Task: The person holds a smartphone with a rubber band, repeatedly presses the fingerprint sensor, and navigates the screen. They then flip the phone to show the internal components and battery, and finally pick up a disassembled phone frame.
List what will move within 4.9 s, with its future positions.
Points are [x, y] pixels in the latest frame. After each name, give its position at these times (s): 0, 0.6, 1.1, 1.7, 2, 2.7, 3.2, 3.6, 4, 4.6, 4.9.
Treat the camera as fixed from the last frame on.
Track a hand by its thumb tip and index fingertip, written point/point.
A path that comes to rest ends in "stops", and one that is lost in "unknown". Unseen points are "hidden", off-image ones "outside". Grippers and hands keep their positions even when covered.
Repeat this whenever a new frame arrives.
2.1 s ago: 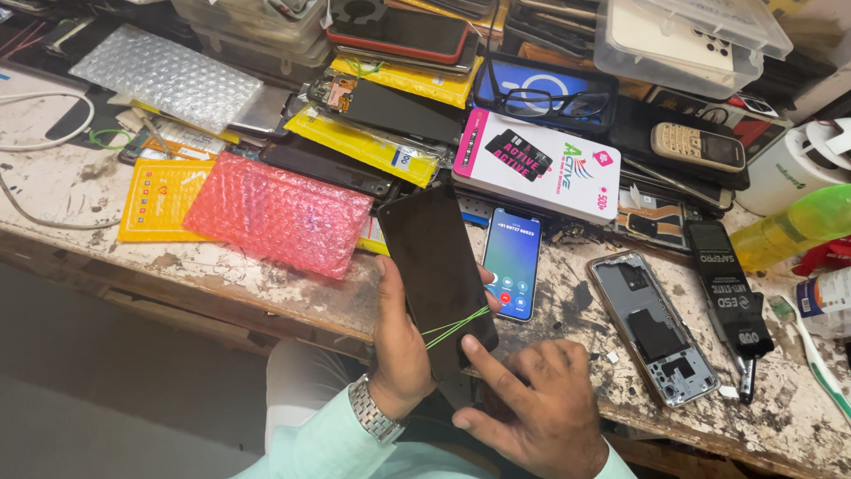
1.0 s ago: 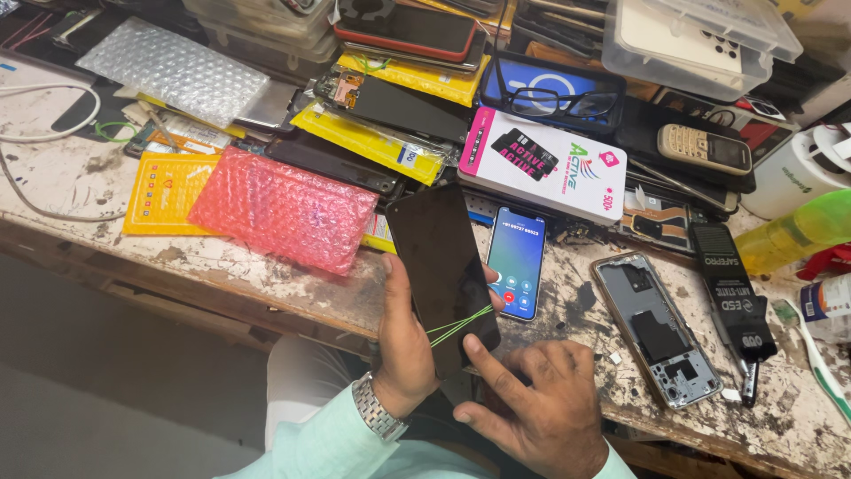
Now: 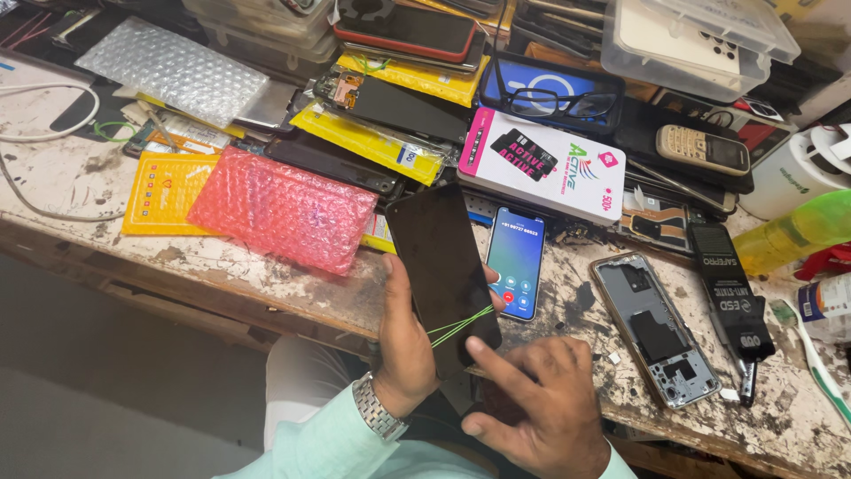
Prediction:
right hand: [461, 427]/[479, 343] [454, 430]/[475, 343] [455, 429]/[490, 338] [455, 426]/[473, 341] [463, 434]/[495, 338] [463, 434]/[498, 340] [455, 426]/[467, 344] [453, 423]/[494, 344] [455, 419]/[485, 345] [450, 421]/[480, 339] [450, 412]/[472, 340]

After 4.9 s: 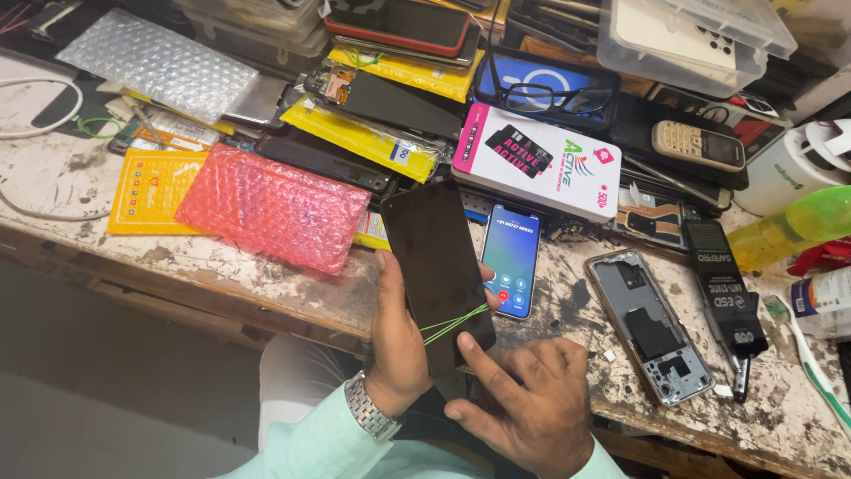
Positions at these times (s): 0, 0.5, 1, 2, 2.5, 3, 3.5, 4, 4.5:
right hand: [445, 411]/[466, 339] [458, 426]/[500, 349] [445, 421]/[467, 343] [443, 424]/[468, 342] [441, 431]/[483, 337] [440, 427]/[463, 343] [440, 432]/[483, 340] [439, 421]/[464, 341] [445, 423]/[492, 335]

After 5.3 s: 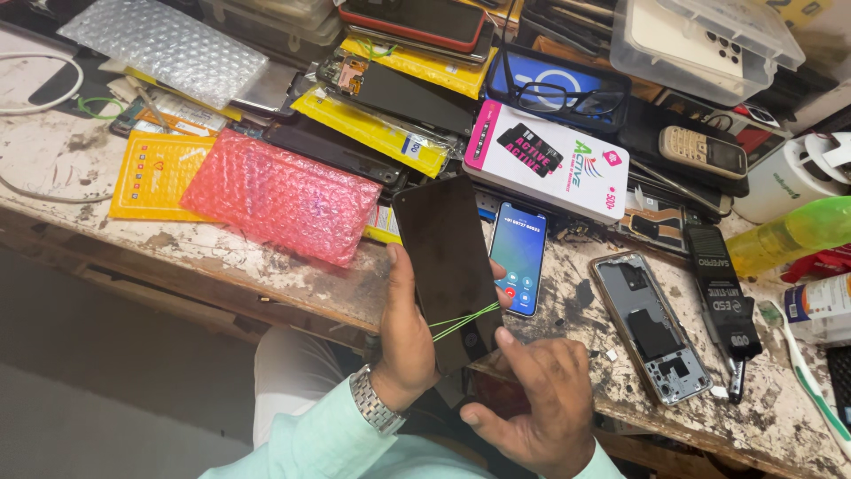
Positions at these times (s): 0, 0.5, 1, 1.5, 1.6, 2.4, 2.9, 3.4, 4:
left hand: [386, 248]/[477, 243] [389, 248]/[479, 247] [390, 247]/[481, 244] [398, 241]/[493, 232] stops
right hand: [458, 410]/[505, 331] [454, 405]/[473, 337] [514, 360]/[545, 308] [510, 372]/[549, 328] [493, 379]/[515, 346] [496, 358]/[491, 336] [505, 352]/[502, 327] [495, 359]/[488, 334] [507, 352]/[508, 325]

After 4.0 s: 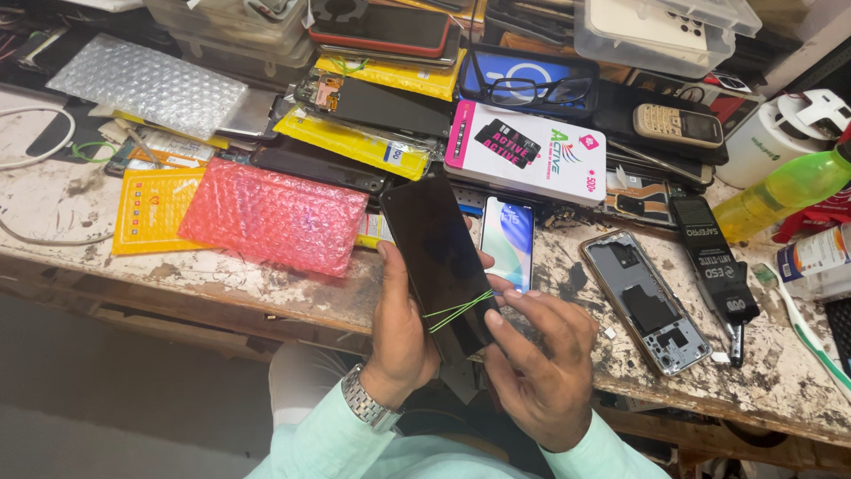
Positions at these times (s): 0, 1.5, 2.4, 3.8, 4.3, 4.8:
black smartphone with exposed battery: [441, 269] [450, 292] [486, 332] [487, 339] stops
green rubber band: [459, 310] [465, 343] [483, 376] [481, 384] [491, 381] [485, 384]
left hand: [376, 245]/[462, 226] [411, 270]/[481, 263] [447, 302]/[517, 307] [453, 304]/[525, 314] [471, 319]/[521, 331] [458, 308]/[520, 307]
right hand: [494, 344]/[488, 317] [459, 420]/[464, 360] [522, 308]/[523, 289] [659, 332]/[611, 335] [607, 374]/[591, 352] [643, 322]/[618, 318]

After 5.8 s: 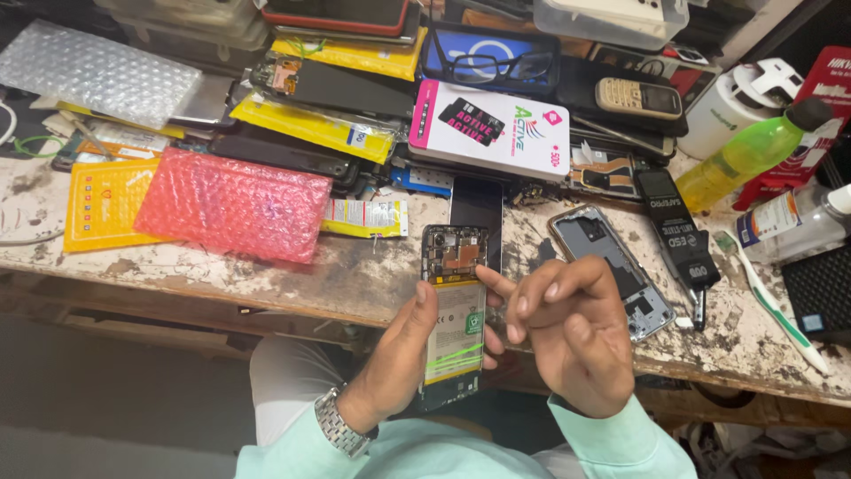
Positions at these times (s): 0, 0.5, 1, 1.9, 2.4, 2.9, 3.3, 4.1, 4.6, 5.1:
black smartphone with exposed battery: [453, 318] [453, 316] [454, 319] [436, 289] [443, 296] [416, 291] [439, 305] [384, 289] [408, 303] [416, 301]
green rubber band: [455, 361] [455, 356] [455, 362] [442, 334] [441, 358] [431, 325] [456, 343] [405, 361] [439, 355] [452, 360]
left hand: [419, 280]/[491, 297] [423, 286]/[488, 288] [432, 293]/[487, 286] [378, 250]/[474, 261] [420, 261]/[473, 273] [370, 237]/[448, 266] [387, 240]/[481, 267] [337, 258]/[399, 235] [355, 261]/[416, 250] [362, 257]/[450, 263]
right hand: [576, 318]/[556, 296] [559, 335]/[542, 307] [593, 310]/[568, 283] [473, 341]/[473, 316] [475, 378]/[471, 366] [474, 423]/[454, 396] [495, 358]/[500, 320] [423, 429]/[404, 401] [469, 397]/[451, 385] [471, 347]/[463, 330]

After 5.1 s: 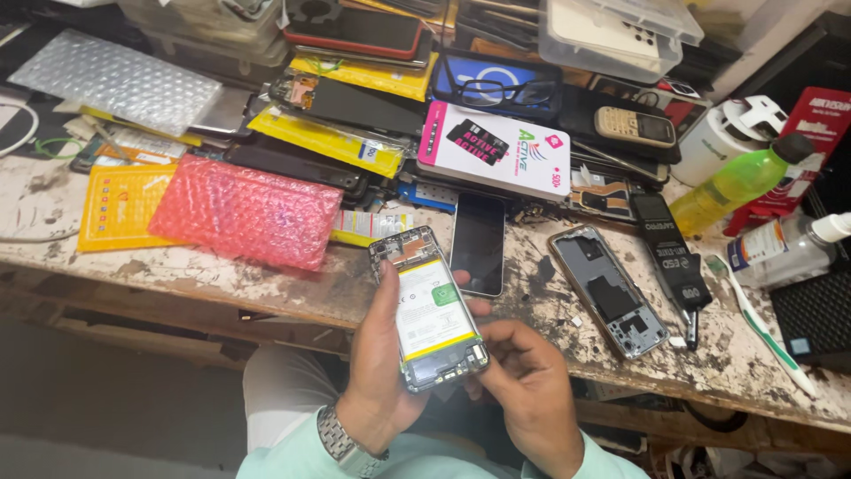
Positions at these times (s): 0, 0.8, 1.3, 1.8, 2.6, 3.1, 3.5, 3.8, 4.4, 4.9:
black smartphone with exposed battery: [428, 309] [387, 289] [397, 285] [412, 288] [416, 288] [407, 288] [399, 286] [401, 295] [396, 301] [400, 311]
green rubber band: [457, 369] [412, 379] [527, 246] stops
left hand: [381, 264]/[461, 275] [345, 271]/[404, 249] [337, 257]/[435, 246] [361, 265]/[446, 251] [370, 266]/[434, 253] [360, 264]/[425, 249] [346, 300]/[431, 252] [365, 344]/[433, 260] [350, 359]/[427, 262] [364, 383]/[421, 267]
right hand: [476, 356]/[469, 340] [420, 416]/[422, 404] [557, 264]/[565, 249] [488, 350]/[488, 327] [491, 361]/[479, 325] [488, 339]/[488, 321] [604, 327]/[570, 321] [623, 323]/[584, 313] [609, 323]/[580, 320] [631, 339]/[599, 329]

